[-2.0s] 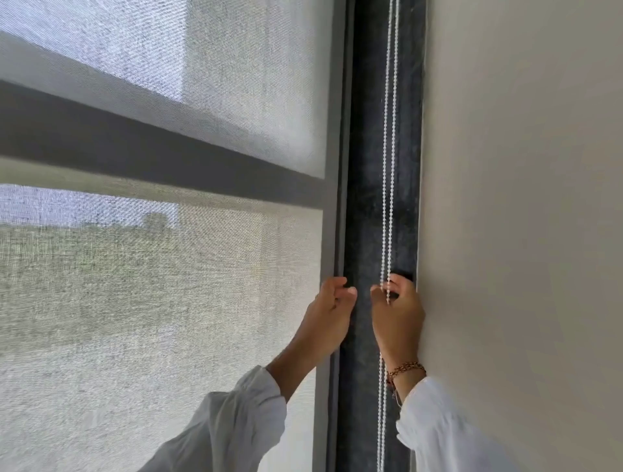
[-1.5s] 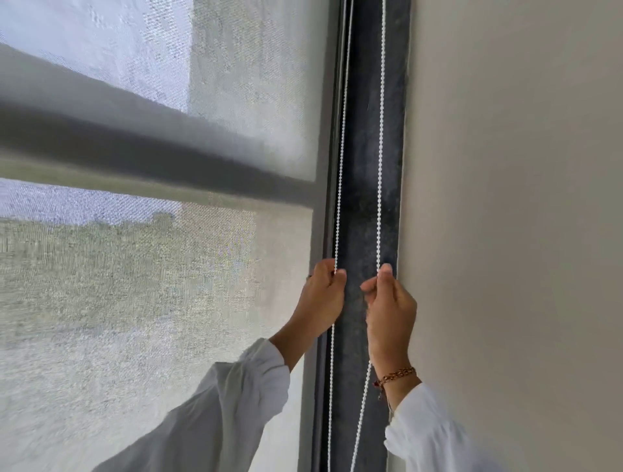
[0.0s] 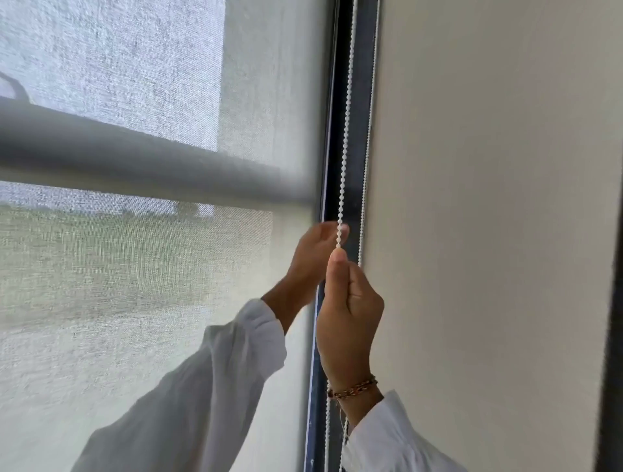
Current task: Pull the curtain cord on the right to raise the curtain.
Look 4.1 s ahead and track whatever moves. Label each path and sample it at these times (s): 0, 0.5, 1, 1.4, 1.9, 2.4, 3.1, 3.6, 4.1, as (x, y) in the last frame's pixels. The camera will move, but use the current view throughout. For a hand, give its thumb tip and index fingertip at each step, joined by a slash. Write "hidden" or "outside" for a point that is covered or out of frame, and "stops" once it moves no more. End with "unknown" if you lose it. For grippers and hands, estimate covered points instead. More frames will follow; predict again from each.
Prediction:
white beaded curtain cord: (340, 234) (400, 226) (343, 234) (348, 214) (316, 263) (325, 242) (364, 210) (333, 201) (354, 279)
grey roller curtain: (161, 234) (167, 224) (125, 226) (125, 230) (117, 247) (117, 242) (125, 249) (124, 248) (115, 255)
left hand: (345, 225)/(351, 234) (344, 255)/(353, 281) (340, 297)/(341, 340) (320, 352)/(325, 393) (316, 203)/(338, 216) (321, 253)/(329, 289) (295, 267)/(329, 274) (331, 173)/(348, 214) (351, 367)/(351, 414)
right hand: (334, 259)/(318, 274) (410, 251)/(378, 270) (361, 160)/(345, 166) (347, 211)/(343, 254) (303, 346)/(298, 382) (361, 210)/(327, 215) (362, 216)/(352, 248) (340, 307)/(301, 346) (378, 167)/(338, 195)

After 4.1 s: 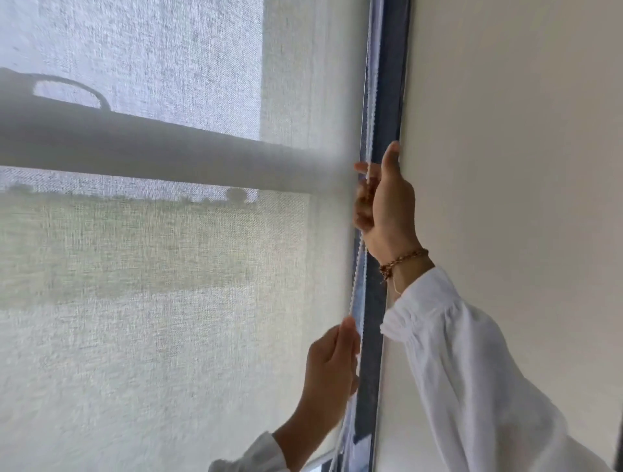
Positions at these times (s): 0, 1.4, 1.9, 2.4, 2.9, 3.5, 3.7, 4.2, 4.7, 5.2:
white beaded curtain cord: (361, 248) (358, 240) (369, 239) (345, 253) (365, 226) (372, 218) (359, 224) (356, 236) (363, 222) (361, 219)
grey roller curtain: (175, 229) (142, 218) (153, 212) (165, 200) (159, 169) (168, 168) (169, 157) (173, 156) (180, 127) (179, 114)
left hand: (356, 320)/(355, 358) (352, 297)/(346, 337) (304, 255)/(344, 263) (346, 132)/(367, 155) (363, 257)/(369, 287) (318, 239)/(346, 238) (360, 169)/(382, 176) (349, 159)/(351, 200) (356, 312)/(350, 344) (328, 242)/(372, 249)
right hand: (385, 147)/(348, 175) (385, 149)/(346, 161) (400, 137)/(379, 177) (345, 283)/(331, 320) (404, 158)/(378, 166) (383, 160)/(366, 190) (361, 243)/(346, 268) (409, 229)/(372, 235) (387, 129)/(372, 138) (381, 153)/(360, 183)

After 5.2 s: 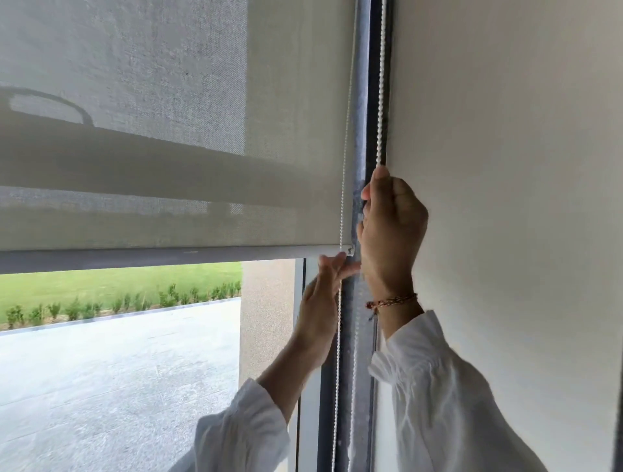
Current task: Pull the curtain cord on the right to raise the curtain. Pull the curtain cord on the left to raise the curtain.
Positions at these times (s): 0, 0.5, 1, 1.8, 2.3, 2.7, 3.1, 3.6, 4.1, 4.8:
white beaded curtain cord: (365, 234) (353, 244) (361, 223) (365, 239) (315, 210) hidden hidden hidden hidden hidden
grey roller curtain: (177, 128) (174, 100) (165, 75) (149, 77) (1, 50) stops
left hand: (328, 257)/(373, 263) (327, 168)/(352, 183) (357, 244)/(380, 269) (351, 265)/(375, 276) (140, 251)/(126, 223) unknown
right hand: (381, 168)/(361, 197) (362, 275)/(339, 302) (386, 154)/(368, 156) (374, 179)/(362, 172) (216, 203)/(208, 195) unknown

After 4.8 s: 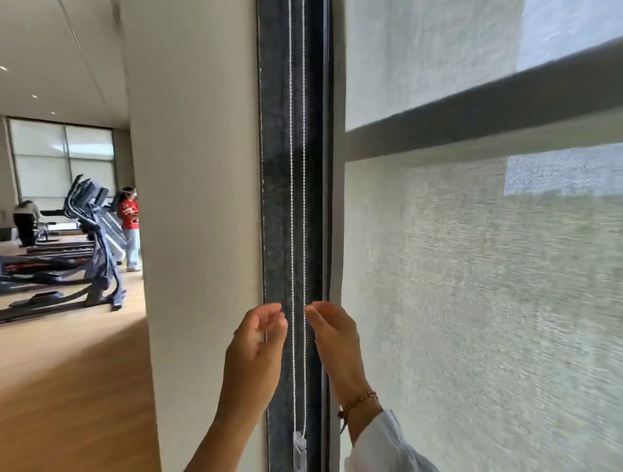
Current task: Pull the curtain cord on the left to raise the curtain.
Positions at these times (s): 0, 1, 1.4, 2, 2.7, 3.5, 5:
white beaded curtain cord: (298, 229) (279, 237) (253, 231) (21, 272) outside (30, 210) (92, 231)
grey roller curtain: (482, 234) (482, 234) (291, 235) outside outside outside outside
left hand: (281, 317)/(286, 307) (270, 250)/(281, 238) (278, 240)/(291, 253) outside/(20, 370) (20, 230)/(47, 237) (9, 140)/outside (64, 133)/(39, 165)
right hand: (307, 307)/(304, 306) (279, 275)/(275, 306) (214, 294)/(190, 334) (28, 155)/(85, 181) outside outside/(27, 185) (78, 285)/(99, 296)

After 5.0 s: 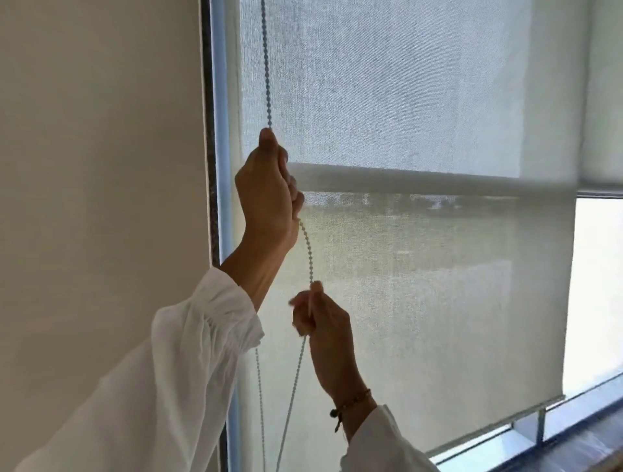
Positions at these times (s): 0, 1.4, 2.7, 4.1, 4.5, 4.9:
white beaded curtain cord: (305, 234) (339, 226) (328, 241) (333, 239) (329, 235) (327, 225)
grey roller curtain: (404, 224) (409, 180) (418, 161) (405, 130) (410, 115) (408, 97)
left hand: (267, 130)/(284, 165) (308, 126)/(329, 164) (315, 151)/(345, 166) (283, 167)/(318, 171) (291, 133)/(314, 174) (335, 266)/(336, 311)
right hand: (311, 284)/(286, 304) (337, 264)/(336, 303) (326, 301)/(311, 313) (338, 285)/(331, 322) (363, 252)/(333, 301) (343, 136)/(316, 163)

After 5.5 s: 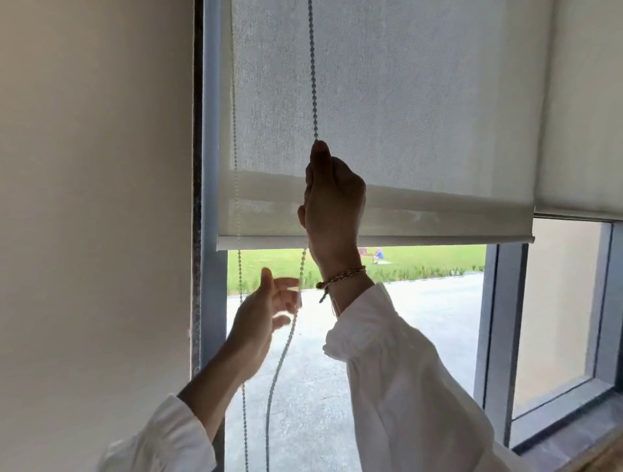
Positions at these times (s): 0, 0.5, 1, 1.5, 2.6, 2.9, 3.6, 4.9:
white beaded curtain cord: (306, 243) (295, 238) (307, 225) (291, 209) (293, 218) (292, 216) (328, 217) (301, 240)
grey roller curtain: (382, 122) (389, 99) (385, 91) (386, 86) (366, 63) (366, 61) (376, 66) (372, 92)
left hand: (271, 268)/(303, 289) (285, 144)/(313, 157) (294, 151)/(311, 178) (291, 215)/(302, 252) (289, 289)/(300, 322) (289, 286)/(304, 316) (303, 252)/(290, 244) (300, 264)/(301, 301)
right hand: (315, 145)/(306, 193) (297, 274)/(293, 312) (341, 164)/(308, 175) (296, 100)/(275, 114) (299, 134)/(279, 141) (295, 136)/(275, 141) (334, 166)/(318, 163) (304, 162)/(295, 189)

